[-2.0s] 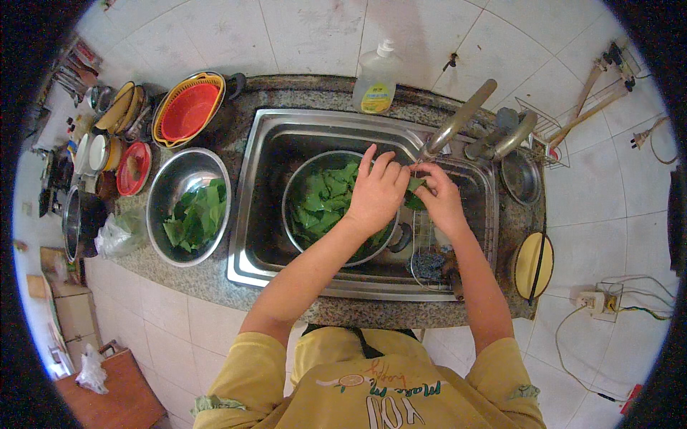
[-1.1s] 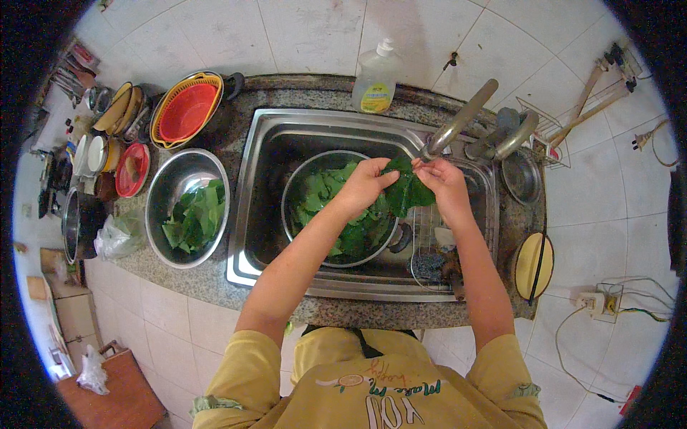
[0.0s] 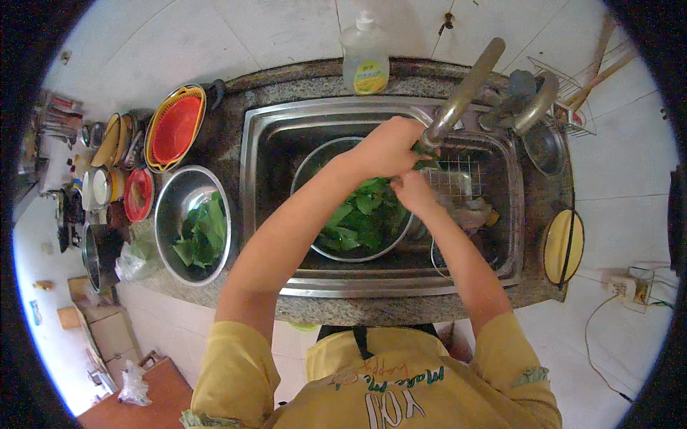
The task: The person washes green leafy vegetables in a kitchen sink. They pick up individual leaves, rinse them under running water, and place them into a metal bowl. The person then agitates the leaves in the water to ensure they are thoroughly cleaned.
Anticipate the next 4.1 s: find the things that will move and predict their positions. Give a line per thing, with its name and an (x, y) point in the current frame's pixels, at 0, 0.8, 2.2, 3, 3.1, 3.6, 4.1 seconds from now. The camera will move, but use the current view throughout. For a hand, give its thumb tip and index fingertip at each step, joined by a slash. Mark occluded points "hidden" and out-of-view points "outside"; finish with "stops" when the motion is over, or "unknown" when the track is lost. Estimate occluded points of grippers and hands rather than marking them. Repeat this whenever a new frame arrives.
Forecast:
single green leaf: (425, 163) (435, 176) (250, 200) hidden hidden hidden hidden
bunch of green leaves: (356, 212) (356, 212) (356, 212) (354, 190) (356, 193) (352, 194) (355, 211)
left hand: (425, 155)/(427, 146) (429, 168)/(428, 160) (232, 208)/(233, 197) (348, 224)/(348, 191) (344, 219)/(350, 191) (332, 195)/(330, 176) (341, 188)/(344, 191)
right hand: (391, 183)/(394, 172) (363, 209)/(368, 189) (443, 142)/(434, 135) (362, 222)/(360, 192) (362, 222)/(362, 194) (367, 187)/(377, 168) (369, 181)/(375, 189)

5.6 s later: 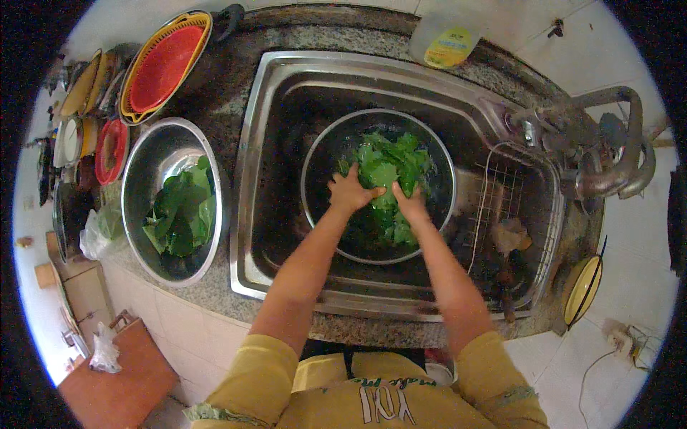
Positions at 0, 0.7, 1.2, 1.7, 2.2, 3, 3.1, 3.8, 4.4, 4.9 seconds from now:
left hand: (375, 193)/(349, 166) (342, 196)/(347, 156) (357, 193)/(358, 164) (397, 215)/(397, 191) (370, 218)/(373, 177) (406, 184)/(393, 183) (400, 178)/(387, 178) (362, 200)/(362, 163) (410, 200)/(396, 178) (363, 215)/(369, 178)
right hand: (393, 183)/(414, 180) (403, 197)/(423, 175) (380, 208)/(398, 181) (420, 173)/(406, 170) (389, 212)/(403, 175) (427, 157)/(399, 166) (428, 154)/(401, 165) (390, 204)/(403, 177) (420, 171)/(406, 172) (407, 214)/(414, 178)

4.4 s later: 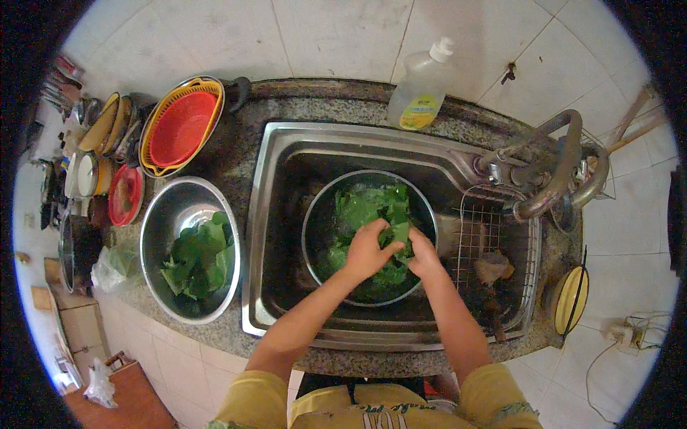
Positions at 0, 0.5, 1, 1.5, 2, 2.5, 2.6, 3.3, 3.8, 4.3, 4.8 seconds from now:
bunch of green leaves: (376, 231) (374, 231) (371, 237) (375, 228) (373, 240) (368, 269) (367, 269) (374, 260) (373, 242) (373, 232) (375, 227)
left hand: (400, 246)/(388, 228) (360, 264)/(363, 230) (350, 247)/(353, 227) (368, 260)/(370, 228) (371, 215)/(368, 189) (362, 282)/(367, 263) (356, 294)/(362, 275) (363, 235)/(344, 214) (374, 219)/(372, 212) (359, 272)/(361, 227) (354, 227)/(358, 213)
right hand: (408, 220)/(396, 222) (400, 260)/(404, 227) (393, 238)/(400, 229) (374, 267)/(381, 234) (388, 219)/(399, 197) (377, 281)/(378, 258) (374, 293)/(373, 270) (389, 232)/(405, 234) (388, 211)/(388, 214) (382, 272)/(387, 230) (380, 235)/(388, 217)

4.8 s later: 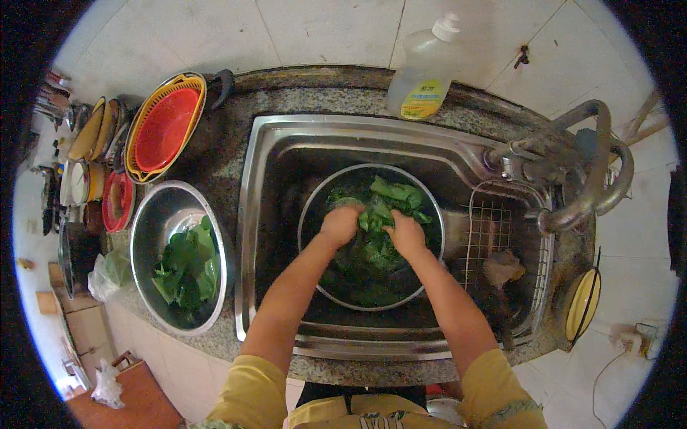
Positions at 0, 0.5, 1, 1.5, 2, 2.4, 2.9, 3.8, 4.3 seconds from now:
left hand: (355, 226)/(359, 210) (340, 272)/(347, 221) (356, 233)/(354, 218) (343, 246)/(351, 208) (370, 241)/(373, 211) (378, 223)/(362, 212) (335, 232)/(338, 220) (358, 228)/(355, 218) (352, 262)/(348, 236)
right hand: (383, 233)/(391, 214) (390, 260)/(394, 228) (387, 237)/(387, 224) (399, 246)/(417, 211) (380, 248)/(388, 225) (401, 226)/(406, 230) (401, 252)/(415, 239) (387, 230)/(394, 228) (385, 249)/(392, 243)

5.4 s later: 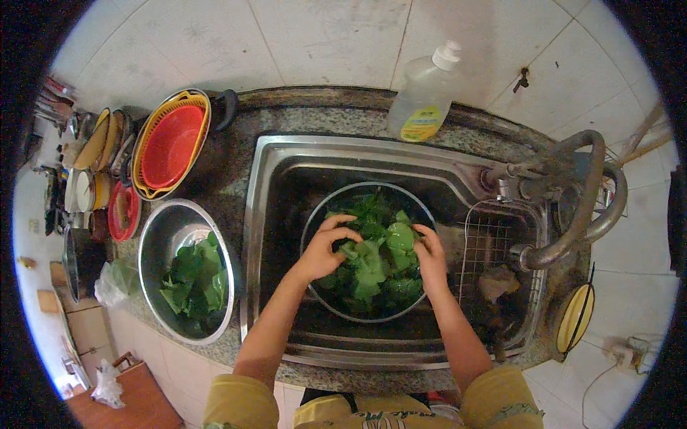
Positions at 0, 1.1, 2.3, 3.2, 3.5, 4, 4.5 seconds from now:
bunch of green leaves: (374, 253) (370, 254) (369, 251) (384, 259) (388, 259) (371, 252) (374, 251)
left hand: (342, 252)/(357, 241) (355, 244)/(357, 222) (347, 243)/(345, 236) (408, 263)/(396, 252) (395, 257)/(383, 252) (366, 270)/(368, 237) (373, 243)/(360, 234)
right hand: (411, 245)/(415, 228) (391, 241)/(396, 243) (387, 241)/(390, 239) (415, 228)/(396, 227) (413, 230)/(402, 222) (385, 258)/(396, 228) (384, 238)/(401, 232)

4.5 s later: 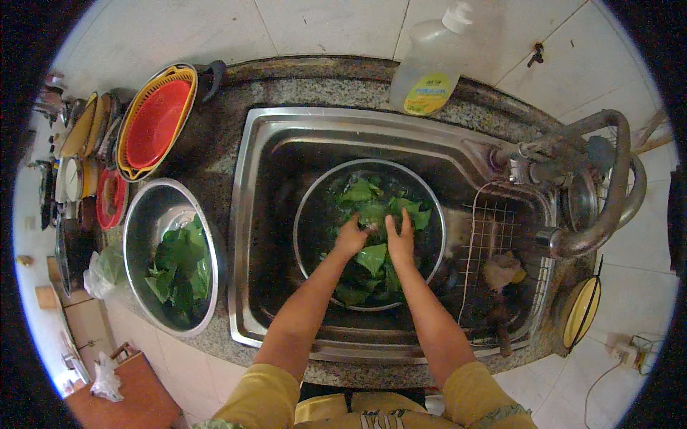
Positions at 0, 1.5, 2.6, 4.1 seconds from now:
left hand: (372, 225)/(359, 216) (379, 220)/(364, 214) (349, 250)/(369, 226) (348, 241)/(361, 219)
right hand: (384, 220)/(402, 215) (394, 220)/(399, 223) (378, 254)/(388, 223) (376, 244)/(387, 237)

